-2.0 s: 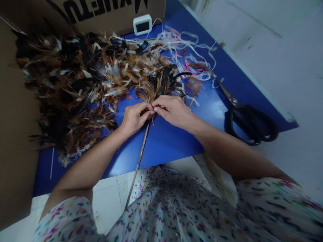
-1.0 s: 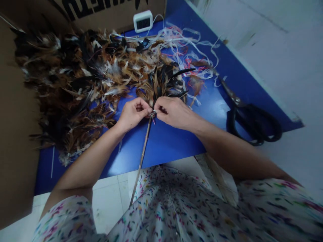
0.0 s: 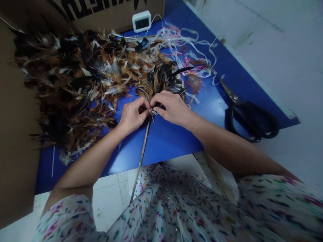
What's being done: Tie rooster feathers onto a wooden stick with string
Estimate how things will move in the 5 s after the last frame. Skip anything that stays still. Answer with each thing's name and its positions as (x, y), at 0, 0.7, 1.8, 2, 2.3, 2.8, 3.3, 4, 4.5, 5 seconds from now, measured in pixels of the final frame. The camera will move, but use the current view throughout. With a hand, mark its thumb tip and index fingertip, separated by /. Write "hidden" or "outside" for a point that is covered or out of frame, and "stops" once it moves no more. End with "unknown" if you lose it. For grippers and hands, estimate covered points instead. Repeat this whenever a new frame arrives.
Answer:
left hand: (152, 110)/(148, 110) (149, 108)/(148, 108) (149, 107)/(148, 106) (148, 106)/(148, 105) (149, 107)/(149, 106) (149, 107)/(149, 105) (149, 107)/(148, 104) (151, 107)/(148, 102) (147, 106)/(150, 108) (144, 107)/(150, 109)
right hand: (156, 109)/(152, 108) (156, 107)/(153, 106) (155, 107)/(152, 102) (155, 108)/(152, 102) (155, 108)/(153, 100) (157, 107)/(153, 98) (156, 108)/(154, 98) (155, 108)/(154, 101) (155, 110)/(152, 101) (155, 110)/(152, 101)

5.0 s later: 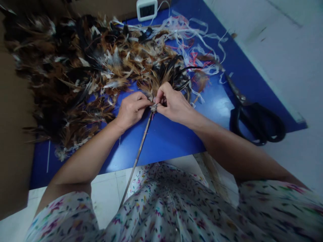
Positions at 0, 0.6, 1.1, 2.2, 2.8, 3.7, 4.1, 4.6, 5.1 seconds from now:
wooden stick with tied feathers: (153, 108) (154, 105) (150, 106) (152, 90) (155, 90) (157, 78) (135, 72) (133, 70) (142, 75)
left hand: (146, 103)/(152, 105) (140, 100)/(150, 97) (154, 113)/(142, 111) (155, 93)/(152, 104) (165, 97)/(159, 107) (159, 106)/(157, 112) (141, 94)/(145, 102) (141, 94)/(145, 101) (149, 98)/(147, 105)
right hand: (158, 107)/(154, 97) (161, 99)/(160, 92) (176, 81)/(175, 78) (160, 89)/(153, 99) (162, 83)/(155, 89) (172, 73)/(169, 72) (167, 76)/(164, 83) (158, 88)/(160, 86) (134, 54)/(148, 59)

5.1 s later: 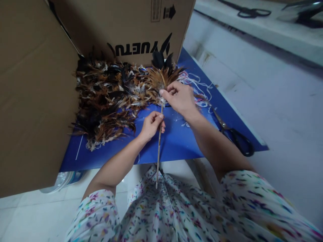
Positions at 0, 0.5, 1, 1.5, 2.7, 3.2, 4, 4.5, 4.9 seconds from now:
wooden stick with tied feathers: (163, 101) (162, 101) (164, 102) (165, 102) (163, 102) (161, 106) stops
right hand: (160, 91)/(167, 94) (166, 101)/(169, 106) (165, 94)/(169, 97) (165, 96)/(169, 100) (169, 99)/(171, 108) (153, 114)/(153, 115) (90, 137)/(88, 141) (96, 132)/(94, 135) (97, 133)/(97, 135)

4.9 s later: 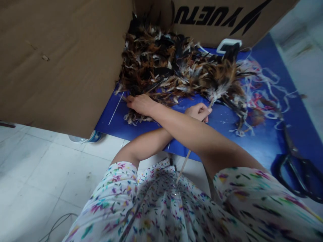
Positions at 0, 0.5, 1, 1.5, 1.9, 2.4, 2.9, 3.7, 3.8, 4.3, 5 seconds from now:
wooden stick with tied feathers: (214, 99) (215, 99) (216, 100) (216, 101) (217, 102) (216, 102) (218, 101) (221, 97) (222, 95) (225, 94) (230, 98)
single brown feather: hidden hidden hidden hidden hidden hidden (154, 46) (250, 87) (255, 84) (262, 80) (249, 92)
right hand: (132, 105)/(130, 107) (133, 101)/(128, 103) (127, 113)/(128, 117) (134, 97)/(128, 100) (142, 102)/(135, 105) (141, 108)/(138, 110) (158, 71)/(158, 68) (244, 91)/(236, 94) (247, 93)/(237, 94) (249, 95)/(246, 87) (237, 99)/(247, 86)

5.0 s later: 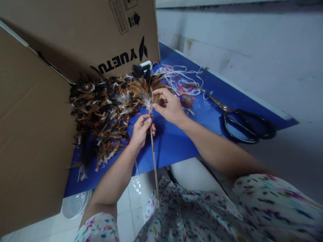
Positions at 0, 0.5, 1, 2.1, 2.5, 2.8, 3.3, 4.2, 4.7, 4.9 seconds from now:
wooden stick with tied feathers: (149, 108) (150, 107) (151, 108) (147, 113) (148, 112) (148, 112) (147, 113) (152, 115) stops
left hand: (154, 118)/(152, 117) (155, 119)/(153, 118) (156, 119)/(153, 119) (145, 108)/(155, 117) (146, 109)/(154, 117) (148, 108)/(156, 115) (148, 109)/(150, 120) (153, 114)/(158, 121) stops
right hand: (154, 105)/(152, 95) (152, 106)/(158, 93) (150, 105)/(159, 97) (144, 111)/(154, 103) (145, 112)/(154, 103) (146, 113)/(153, 105) (146, 115)/(153, 107) (152, 105)/(156, 108) (155, 96)/(164, 102) (153, 97)/(164, 102)

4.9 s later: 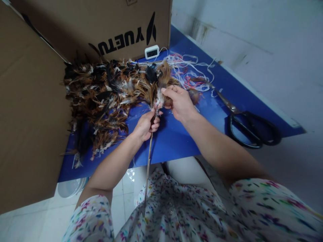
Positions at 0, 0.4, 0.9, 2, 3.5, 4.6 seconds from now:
left hand: (155, 108)/(161, 113) (154, 105)/(153, 116) (155, 106)/(153, 116) (153, 105)/(157, 112) (155, 105)/(156, 115) (157, 103)/(161, 114)
right hand: (159, 88)/(169, 95) (152, 101)/(158, 104) (153, 101)/(157, 105) (163, 103)/(169, 98) (147, 105)/(153, 112) (148, 105)/(154, 110)

